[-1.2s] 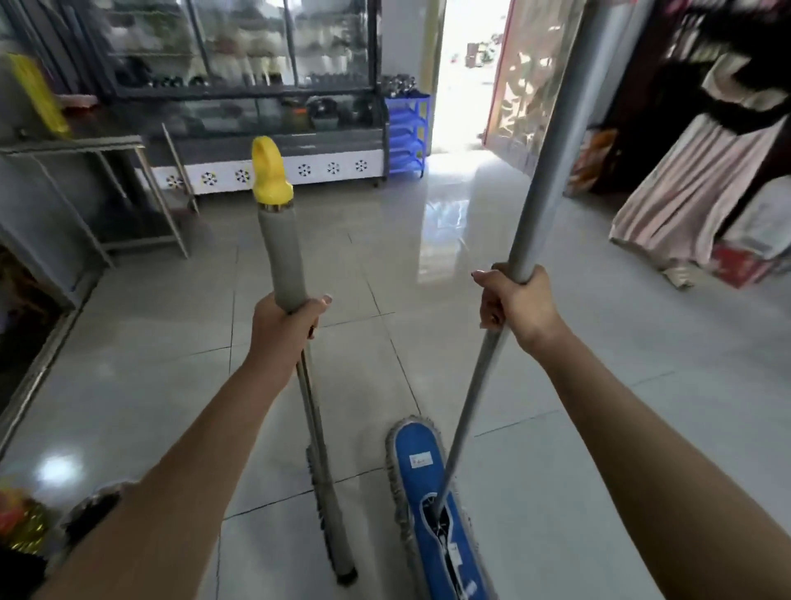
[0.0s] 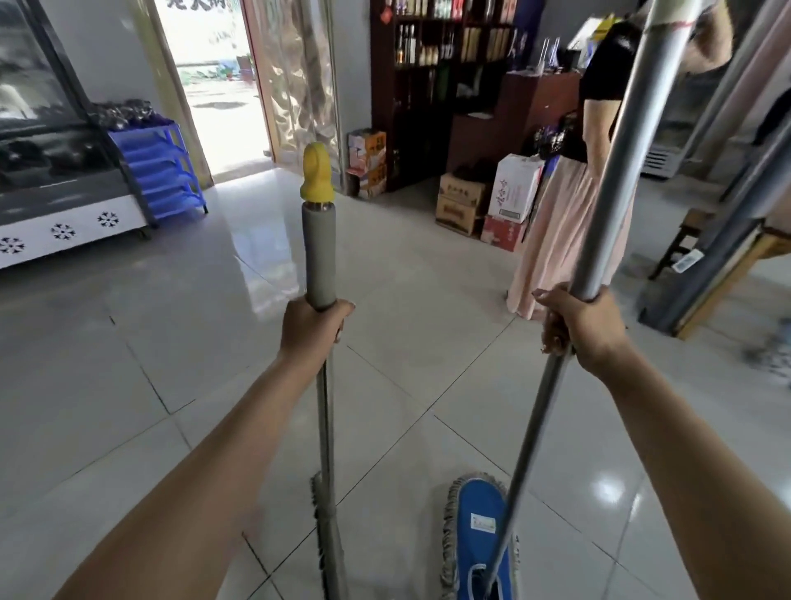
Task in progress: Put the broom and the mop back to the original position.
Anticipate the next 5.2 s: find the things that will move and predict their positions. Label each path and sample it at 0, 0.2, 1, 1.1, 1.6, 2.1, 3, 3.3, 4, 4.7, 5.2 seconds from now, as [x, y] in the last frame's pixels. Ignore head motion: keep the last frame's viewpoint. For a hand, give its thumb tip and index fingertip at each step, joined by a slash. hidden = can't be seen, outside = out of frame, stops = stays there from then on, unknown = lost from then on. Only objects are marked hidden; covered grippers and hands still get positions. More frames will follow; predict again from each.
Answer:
grey broom with yellow handle tip: [325, 390] [361, 318] [423, 190] [424, 185] [431, 145] [418, 120] [351, 91] [328, 82] [275, 75] [229, 67] [197, 69]
blue flat mop with metal pole: [556, 365] [568, 307] [549, 173] [546, 167] [523, 129] [484, 104] [393, 79] [365, 68] [302, 56] [249, 53] [212, 53]
left hand: [350, 305]/[339, 325] [383, 257]/[370, 266] [427, 157]/[423, 159] [429, 153]/[425, 154] [435, 123]/[432, 121] [417, 102]/[417, 100] [347, 78]/[348, 77] [322, 70]/[324, 68] [270, 64]/[270, 63] [224, 59]/[224, 57] [192, 62]/[191, 59]
right hand: [530, 293]/[556, 311] [557, 247]/[576, 258] [542, 146]/[550, 147] [539, 142]/[546, 142] [517, 113]/[522, 112] [477, 95]/[482, 93] [384, 72]/[387, 73] [353, 67]/[359, 67] [292, 54]/[297, 54] [237, 53]/[243, 56] [200, 54]/[206, 57]

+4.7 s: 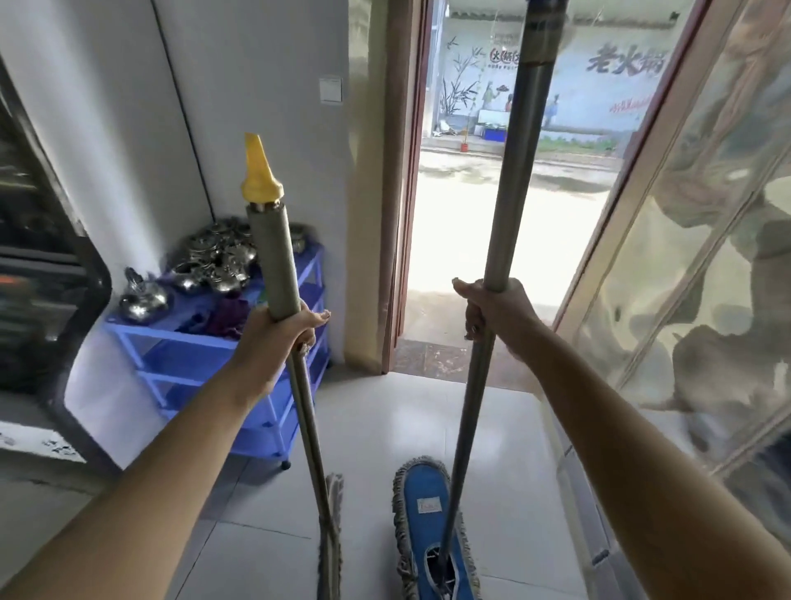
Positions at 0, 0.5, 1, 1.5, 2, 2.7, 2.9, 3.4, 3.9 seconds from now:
grey broom with yellow handle tip: [300, 384] [299, 266] [291, 240] [306, 226] [304, 217] [325, 211] [333, 208] [339, 216] [350, 220]
blue flat mop with metal pole: [483, 346] [383, 225] [341, 195] [328, 189] [328, 192] [347, 190] [348, 192] [353, 163] [353, 163]
left hand: [324, 315]/[302, 324] [313, 233]/[298, 228] [305, 219]/[294, 216] [312, 211]/[304, 207] [312, 205]/[304, 202] [331, 202]/[326, 195] [338, 198]/[333, 193] [345, 204]/[339, 198] [356, 203]/[355, 202]
right hand: [452, 280]/[469, 304] [377, 203]/[388, 218] [329, 184]/[338, 199] [309, 205]/[316, 209] [313, 209]/[322, 217] [338, 219]/[349, 217] [336, 224]/[348, 226] [343, 186]/[340, 194] [341, 188]/[342, 187]

